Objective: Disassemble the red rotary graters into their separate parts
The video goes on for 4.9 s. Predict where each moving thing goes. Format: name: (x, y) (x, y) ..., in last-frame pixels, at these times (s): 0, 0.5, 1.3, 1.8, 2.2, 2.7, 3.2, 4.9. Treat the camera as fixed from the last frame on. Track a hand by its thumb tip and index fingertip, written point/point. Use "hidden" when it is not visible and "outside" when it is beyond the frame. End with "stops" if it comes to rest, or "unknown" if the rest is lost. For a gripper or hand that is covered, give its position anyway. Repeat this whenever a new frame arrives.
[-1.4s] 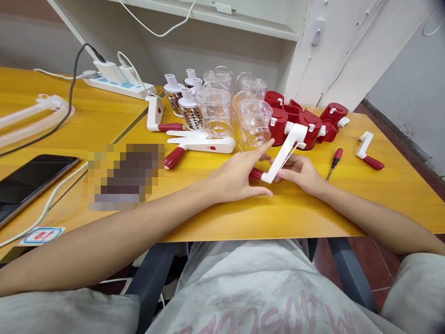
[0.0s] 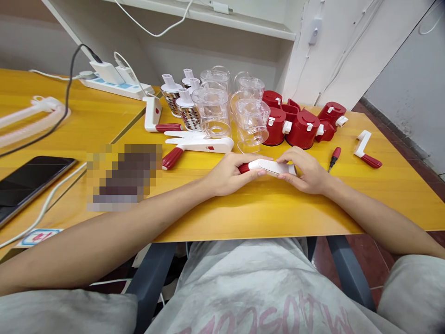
white crank handle with red grip: (269, 169) (270, 170) (266, 178) (225, 178) (208, 157) stops
flat white crank cover strip: (273, 166) (278, 164) (276, 165) (275, 166) (274, 165) (254, 202) (179, 132) hidden
white crank handle with red grip: (362, 146) (362, 146) (362, 146) (362, 146) (362, 146) (362, 146) (362, 146) (415, 77)
left hand: (269, 173)/(273, 164) (267, 169)/(264, 173) (268, 181)/(258, 174) (226, 177)/(222, 179) (229, 145)/(220, 143) (249, 204)/(242, 202) (170, 132)/(155, 128) (201, 112)/(206, 128)
right hand: (278, 177)/(277, 165) (280, 175)/(277, 162) (279, 170)/(275, 159) (280, 170)/(274, 162) (278, 172)/(274, 165) (280, 195)/(276, 184) (296, 156)/(296, 163) (407, 93)/(425, 55)

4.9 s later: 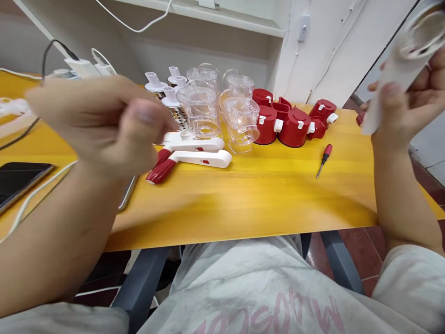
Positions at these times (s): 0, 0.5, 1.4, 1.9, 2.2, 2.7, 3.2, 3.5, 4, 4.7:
white crank handle with red grip: (398, 74) (272, 171) (270, 178) (270, 180) (272, 177) (268, 167) (268, 171) stops
flat white crank cover strip: (391, 88) hidden hidden hidden (274, 172) (267, 162) (269, 167) stops
left hand: (180, 114)/(190, 130) (266, 189)/(267, 170) (249, 181)/(272, 175) (263, 195)/(271, 166) (265, 189)/(272, 170) (255, 183)/(259, 162) (258, 190)/(260, 168) (250, 185)/(253, 168) (253, 188)/(262, 167) (254, 185)/(262, 165)
right hand: (390, 90)/(407, 53) (270, 180)/(266, 173) (272, 187)/(273, 172) (268, 186)/(269, 182) (275, 182)/(271, 172) (283, 172)/(279, 160) (282, 181)/(286, 159) (328, 124)/(296, 146) (317, 124)/(288, 144) (315, 125)/(289, 143)

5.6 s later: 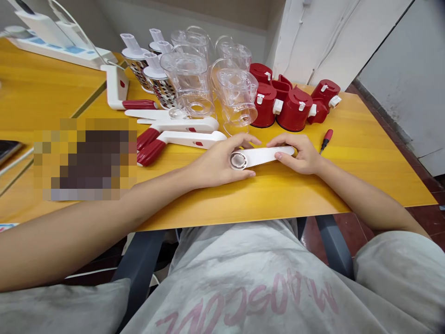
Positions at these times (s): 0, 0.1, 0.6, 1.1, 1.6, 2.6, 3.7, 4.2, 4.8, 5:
white crank handle with red grip: (264, 156) (264, 153) (257, 162) (259, 164) (262, 163) (264, 150) (268, 169) stops
flat white crank cover strip: (269, 154) (271, 151) hidden hidden hidden (267, 145) (266, 164) (269, 163) stops
left hand: (257, 174)/(259, 146) (259, 173)/(259, 146) (265, 193)/(265, 159) (262, 199)/(277, 153) (266, 191)/(278, 155) (249, 137)/(259, 143) (240, 177)/(256, 165) (237, 176)/(256, 163) (240, 176)/(255, 168) (240, 176)/(254, 168)
right hand: (274, 155)/(267, 147) (276, 154)/(268, 146) (262, 177)/(267, 172) (258, 179)/(267, 180) (259, 176)/(270, 177) (274, 158)/(268, 139) (266, 177)/(265, 161) (264, 178)/(262, 162) stops

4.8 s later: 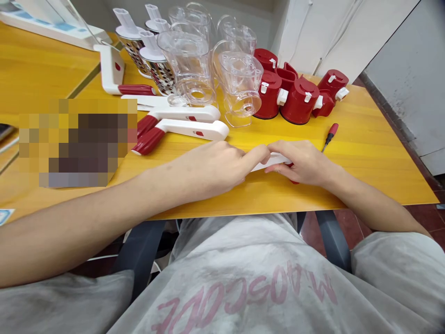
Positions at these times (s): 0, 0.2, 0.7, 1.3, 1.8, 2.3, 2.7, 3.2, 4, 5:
white crank handle with red grip: (273, 161) (272, 160) (266, 153) (264, 154) (264, 153) (264, 153) (264, 153) (266, 151) (269, 155) (266, 155)
flat white crank cover strip: (274, 157) (273, 157) (268, 150) (267, 152) (267, 152) (266, 154) (266, 155) (269, 149) (272, 147) (266, 152)
left hand: (242, 168)/(256, 161) (242, 169)/(256, 161) (253, 162)/(255, 143) (249, 161)/(246, 145) (245, 159)/(245, 145) (244, 158)/(244, 148) (244, 159)/(246, 148) (254, 158)/(254, 146) (257, 155)/(257, 154) (253, 167)/(249, 153)
right hand: (267, 169)/(263, 157) (266, 169)/(262, 155) (269, 164)/(265, 137) (268, 162)/(260, 140) (267, 161)/(259, 144) (267, 163)/(256, 145) (268, 163)/(257, 144) (268, 161)/(263, 141) (282, 151)/(268, 133) (267, 168)/(260, 137)

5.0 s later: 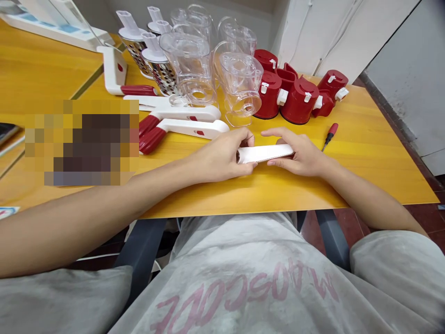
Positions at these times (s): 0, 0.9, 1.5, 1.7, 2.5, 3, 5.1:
white crank handle with red grip: (266, 154) (269, 151) (270, 152) (268, 153) (265, 151) (265, 151) (200, 141)
flat white crank cover strip: (266, 151) (270, 146) (272, 144) (269, 146) (264, 128) (237, 120) hidden
left hand: (254, 166)/(249, 152) (258, 156)/(262, 144) (254, 152)/(261, 146) (254, 149)/(255, 153) (249, 124)/(255, 130) (206, 83)/(225, 112) unknown
right hand: (267, 167)/(260, 136) (269, 162)/(265, 134) (268, 161)/(264, 135) (268, 164)/(264, 137) (269, 160)/(267, 128) (272, 162)/(267, 143) (263, 170)/(256, 169)

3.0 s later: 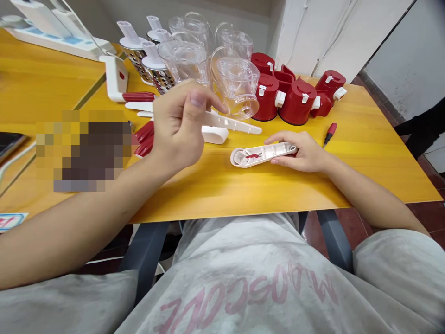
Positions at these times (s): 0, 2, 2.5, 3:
white crank handle with red grip: (264, 153) (199, 145) stops
flat white crank cover strip: (234, 124) hidden (160, 100) (158, 98)
right hand: (271, 163)/(266, 145) (263, 171)/(255, 171) (258, 168)/(252, 169) (259, 167)/(252, 168)

